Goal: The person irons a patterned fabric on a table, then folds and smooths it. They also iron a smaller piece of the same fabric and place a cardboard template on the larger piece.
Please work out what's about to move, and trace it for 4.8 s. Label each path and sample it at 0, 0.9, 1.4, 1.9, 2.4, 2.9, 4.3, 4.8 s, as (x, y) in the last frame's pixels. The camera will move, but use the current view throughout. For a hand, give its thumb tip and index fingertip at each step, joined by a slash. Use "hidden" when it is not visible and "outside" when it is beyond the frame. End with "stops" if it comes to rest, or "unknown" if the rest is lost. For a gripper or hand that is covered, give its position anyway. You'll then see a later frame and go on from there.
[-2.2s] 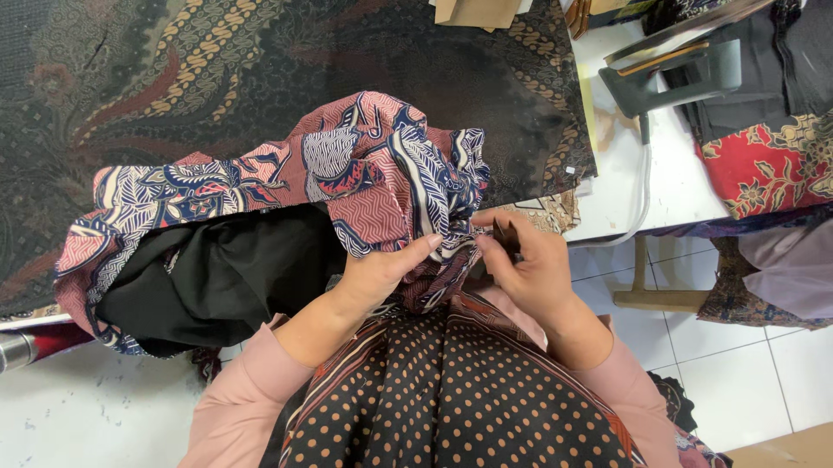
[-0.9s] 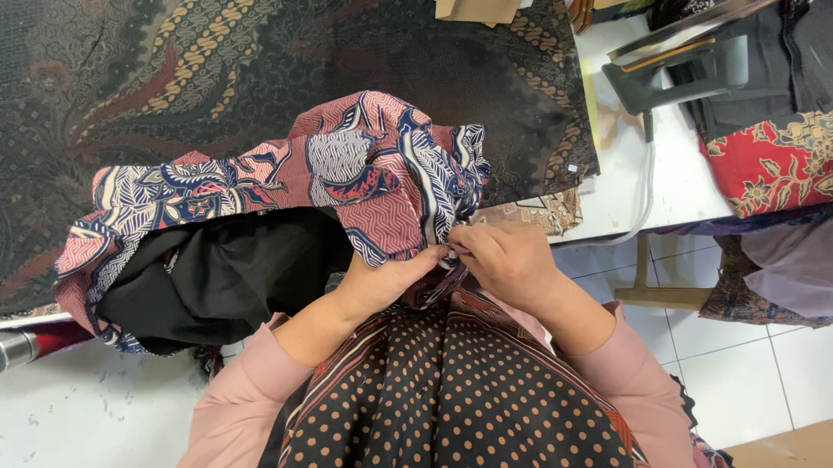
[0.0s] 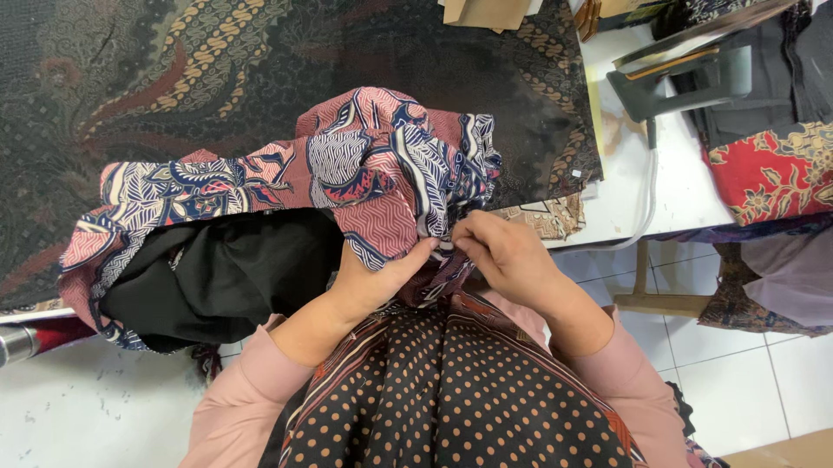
pink and navy batik shirt with black lining: (297, 218) (292, 204) (290, 198) (287, 201) (281, 210) (277, 213) (262, 221) (267, 221)
small batik pocket piece: hidden hidden hidden hidden (511, 156) (484, 161) stops
blue-handled thread snips: hidden hidden hidden hidden hidden (544, 70) (521, 104) (521, 104)
left hand: (431, 243)/(427, 220) (386, 202)/(369, 167) (402, 206)/(394, 183) (392, 198)/(383, 183) (338, 183)/(333, 155) (343, 208)/(336, 183) (366, 222)/(347, 188) (364, 214)/(351, 187)
right hand: (462, 242)/(460, 236) (484, 170)/(494, 164) (424, 211)/(424, 203) (441, 203)/(437, 203) (514, 86)/(524, 74) (512, 60)/(513, 84) (394, 176)/(400, 166) (399, 203)/(398, 207)

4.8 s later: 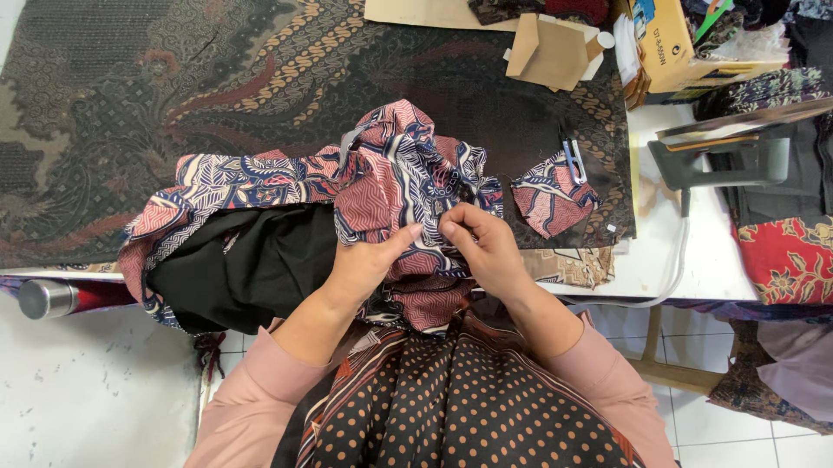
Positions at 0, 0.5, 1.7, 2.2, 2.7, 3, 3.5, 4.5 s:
pink and navy batik shirt with black lining: (325, 221) (327, 222) (333, 221) (332, 220) (331, 222) (331, 203) (345, 209) (337, 224)
left hand: (417, 230)/(408, 203) (419, 232)/(410, 210) (429, 237)/(412, 199) (414, 227)/(408, 205) (411, 229)/(411, 206) (251, 209)/(252, 172) (307, 126)/(262, 82) (372, 260)/(330, 192)
right hand: (448, 226)/(445, 229) (434, 244)/(440, 233) (479, 222)/(477, 230) (481, 213)/(479, 222) (492, 193)/(494, 181) (498, 188)/(506, 159) (461, 103)/(464, 56) (408, 190)/(402, 147)

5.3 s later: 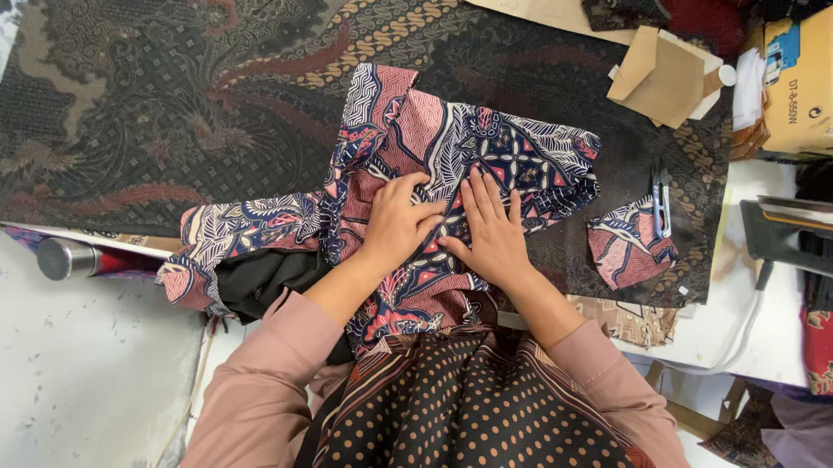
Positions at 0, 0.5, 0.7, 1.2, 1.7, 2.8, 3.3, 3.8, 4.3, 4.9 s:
pink and navy batik shirt with black lining: (397, 214) (398, 218) (394, 219) (423, 270) (416, 323) (405, 171) (337, 174) (338, 179) (340, 178) (345, 174)
left hand: (439, 222)/(439, 206) (344, 194)/(335, 169) (294, 85)/(301, 85) (297, 183)/(298, 146) (533, 67)/(538, 2) (374, 32)/outside (394, 246)/(384, 187) (335, 182)/(312, 169) (422, 278)/(416, 235) (372, 111)/(344, 74)
right hand: (441, 243)/(469, 182) (450, 239)/(469, 190) (542, 149)/(561, 112) (743, 216)/(761, 197) outside (654, 21)/outside (478, 262)/(473, 249) (455, 212)/(458, 182) (429, 123)/(428, 100) (447, 99)/(444, 98)

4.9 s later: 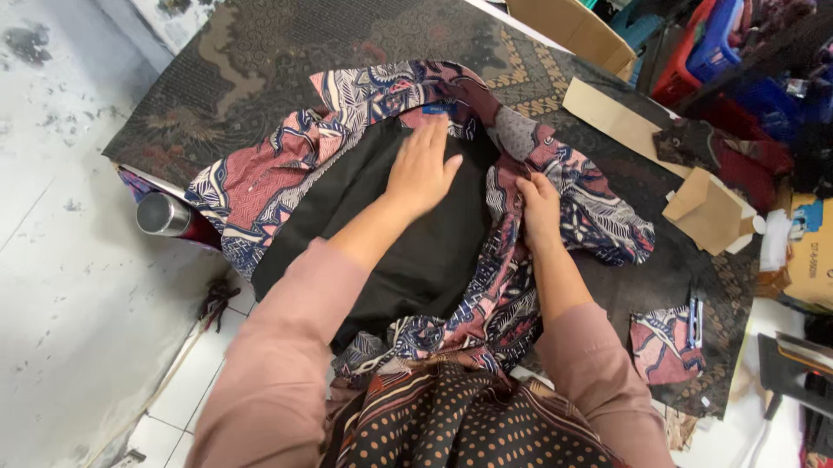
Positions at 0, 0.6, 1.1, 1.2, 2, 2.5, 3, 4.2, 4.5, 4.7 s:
pink and navy batik shirt with black lining: (416, 214) (422, 219) (430, 225) (433, 218) (414, 216) (416, 208) (421, 220) (438, 228) (449, 243) (451, 227)
left hand: (460, 172)/(447, 136) (446, 170)/(438, 134) (477, 252)/(457, 214) (481, 303)/(459, 264) (440, 231)/(449, 217) (490, 176)/(490, 131) (431, 230)/(423, 198) (580, 262)/(585, 231) (512, 256)/(516, 226) (507, 178)/(479, 150)
right hand: (518, 181)/(514, 180) (529, 172)/(514, 166) (498, 205)/(503, 179) (497, 195)/(503, 160) (459, 221)/(462, 204) (556, 199)/(565, 180) (547, 250)/(553, 254) (528, 359)/(538, 360) (570, 357)/(575, 353) (522, 277)/(541, 256)

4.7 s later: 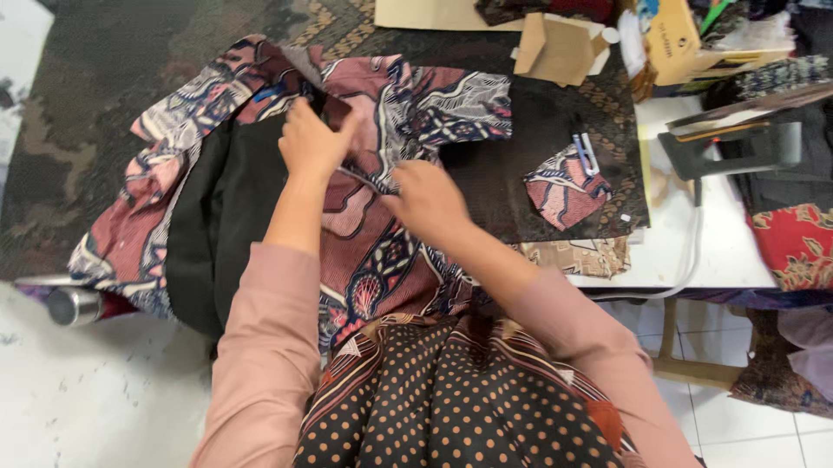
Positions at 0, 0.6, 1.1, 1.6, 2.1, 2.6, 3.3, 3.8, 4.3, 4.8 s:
pink and navy batik shirt with black lining: (312, 189) (310, 179) (297, 173) (293, 194) (287, 192) (281, 205) (293, 203) (163, 184) (190, 176) (204, 186)
left hand: (348, 120)/(310, 109) (295, 82)/(265, 54) (352, 95)/(339, 65) (261, 128)/(262, 119) (289, 238)/(267, 234) (321, 307)/(307, 306) (112, 216)/(80, 210) outside (59, 47)/(37, 38) (336, 289)/(303, 259)
right hand: (391, 199)/(398, 172) (386, 92)/(390, 77) (381, 92)/(385, 62) (380, 129)/(382, 98) (384, 227)/(387, 186) (305, 86)/(297, 78) (335, 59)/(342, 24) (327, 1)/outside outside (364, 146)/(364, 112)

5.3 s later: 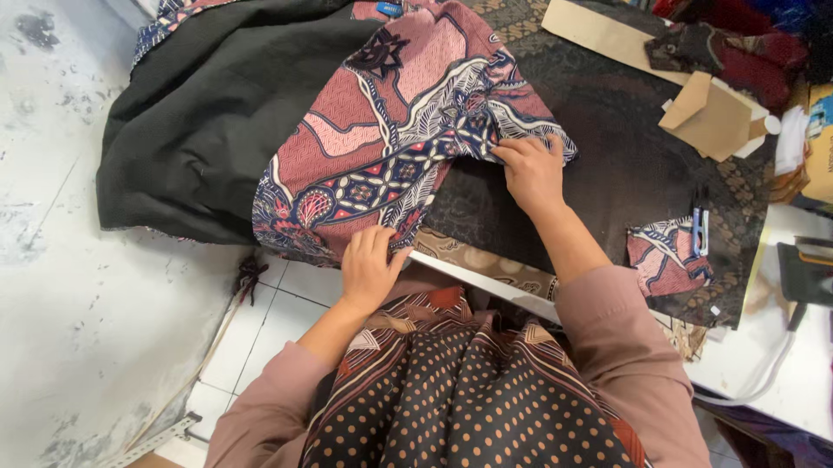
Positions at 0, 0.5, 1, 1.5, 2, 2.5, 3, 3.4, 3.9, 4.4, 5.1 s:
pink and navy batik shirt with black lining: (319, 124) (330, 125) (341, 130) (356, 123) (347, 115) (352, 126) (352, 123) (349, 124) (352, 110) (356, 126) (355, 138)
left hand: (402, 245)/(391, 236) (420, 237)/(405, 233) (428, 255)/(425, 244) (456, 193)/(453, 187) (408, 35)/(400, 13) (402, 46)/(387, 49) (364, 147)/(355, 139) (328, 210)/(323, 208) (409, 159)/(396, 112) (442, 188)/(433, 139) (310, 189)/(308, 188)
right hand: (509, 160)/(497, 150) (526, 150)/(513, 143) (543, 147)/(529, 140) (455, 201)/(469, 153) (460, 208)/(469, 154) (444, 97)/(461, 61) (389, 109)/(394, 58) (387, 112)/(394, 58) (415, 166)/(433, 108) (690, 256)/(749, 236) (707, 215)/(741, 194)

